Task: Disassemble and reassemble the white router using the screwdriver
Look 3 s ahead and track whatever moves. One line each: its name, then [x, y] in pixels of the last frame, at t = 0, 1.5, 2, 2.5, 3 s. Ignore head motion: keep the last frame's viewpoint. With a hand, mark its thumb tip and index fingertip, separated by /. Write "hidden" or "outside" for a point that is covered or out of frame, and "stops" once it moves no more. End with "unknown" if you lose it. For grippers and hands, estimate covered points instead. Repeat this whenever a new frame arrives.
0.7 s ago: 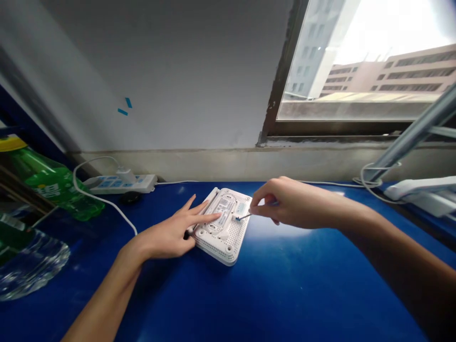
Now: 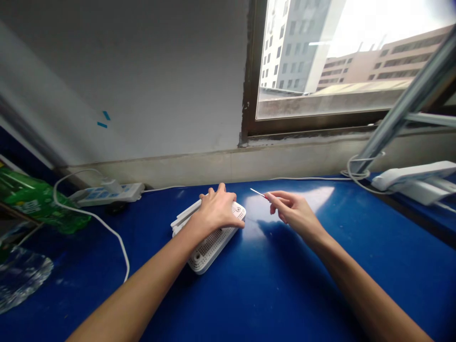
white router: [209, 233] [211, 220] stops
screwdriver shaft with red collar: [261, 194] [229, 219] [212, 210] [218, 214] [228, 235]
clear purple screwdriver handle: [279, 202] [238, 226] [258, 208] [248, 218] [248, 218]
left hand: [244, 226]/[236, 205] [215, 234]/[218, 208] [201, 214]/[205, 213] [207, 218]/[209, 215] [213, 235]/[214, 229]
right hand: [266, 194]/[263, 198] [239, 228]/[241, 220] [262, 206]/[272, 213] [258, 201]/[265, 210] [244, 238]/[240, 243]

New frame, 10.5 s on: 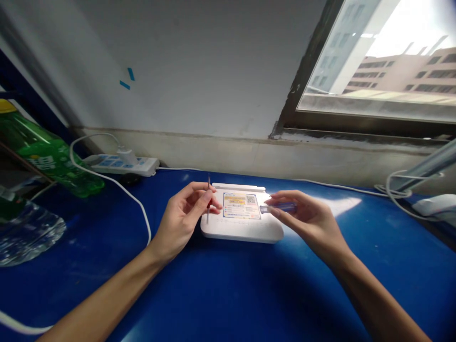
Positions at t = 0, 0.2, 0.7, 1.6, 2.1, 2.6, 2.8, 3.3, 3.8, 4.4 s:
white router: [242, 214] [242, 214] [242, 214] [242, 214] [242, 214] [242, 214] [242, 214] [242, 214] [240, 212] [229, 202]
screwdriver shaft with red collar: [209, 195] [216, 202] [234, 220] [262, 191] [279, 206] [278, 210] stops
clear purple screwdriver handle: [279, 208] [276, 210] [260, 220] [279, 209] [291, 233] [286, 231] stops
left hand: [213, 195]/[217, 194] [216, 208]/[233, 201] [228, 224]/[239, 215] [218, 203]/[215, 186] [222, 211]/[225, 199] [220, 210]/[224, 200] [220, 213]/[226, 205] [250, 242]/[255, 217] [276, 253]/[286, 202] [237, 228]/[229, 143]
right hand: [271, 211]/[270, 199] [269, 213]/[268, 202] [256, 225]/[254, 216] [271, 210]/[265, 197] [285, 216]/[281, 207] [282, 202]/[293, 214] [281, 202]/[301, 219] [294, 197]/[320, 217] [301, 195]/[324, 214] [294, 200]/[319, 216]

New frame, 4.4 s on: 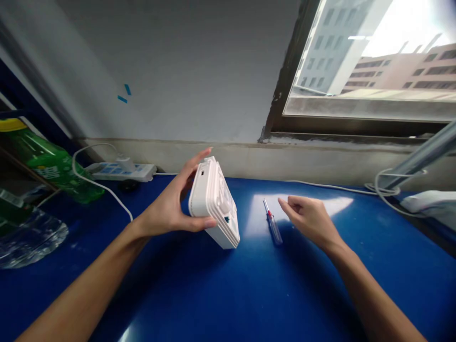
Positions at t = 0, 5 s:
white router: [214, 203] [228, 215]
left hand: [218, 226]/[212, 150] [232, 226]/[239, 198]

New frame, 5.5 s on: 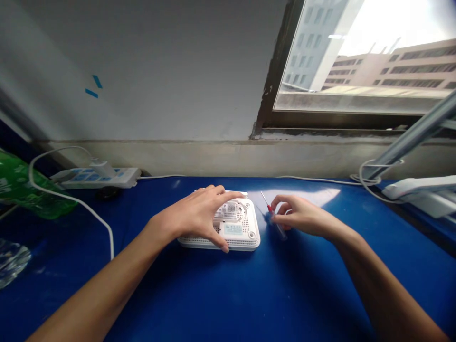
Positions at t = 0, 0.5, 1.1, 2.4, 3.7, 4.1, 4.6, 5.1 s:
screwdriver shaft with red collar: [268, 204] [262, 212] [245, 200] [241, 208] [244, 203] [243, 206] [240, 207] [244, 203]
clear purple screwdriver handle: [279, 225] [288, 224] [255, 191] [249, 193] [248, 194] [250, 193] [247, 191] [248, 190]
left hand: [230, 250]/[247, 195] [229, 254]/[246, 193] [229, 253]/[242, 192] [229, 255]/[238, 194] [229, 254]/[234, 191] [230, 255]/[237, 194] [232, 252]/[228, 214] [232, 256]/[229, 215]
right hand: [274, 221]/[271, 215] [273, 221]/[269, 219] [250, 198]/[247, 198] [241, 194]/[239, 199] [241, 181]/[234, 172] [246, 192]/[229, 176] [245, 192]/[224, 169] [245, 191]/[226, 168]

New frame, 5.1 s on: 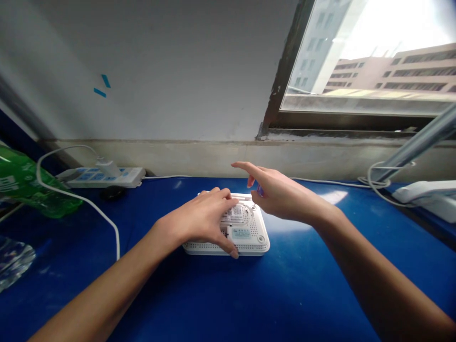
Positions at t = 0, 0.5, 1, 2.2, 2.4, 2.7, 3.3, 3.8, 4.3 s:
left hand: [243, 259]/[237, 216] [240, 254]/[237, 215] [240, 254]/[238, 214] [234, 258]/[240, 213] stops
right hand: [253, 192]/[234, 168] [252, 192]/[233, 169] [254, 195]/[230, 168] [252, 189]/[236, 187] [256, 199]/[233, 178] [253, 190]/[236, 181] [257, 193]/[237, 186] [253, 189]/[236, 187] [255, 190]/[232, 177]

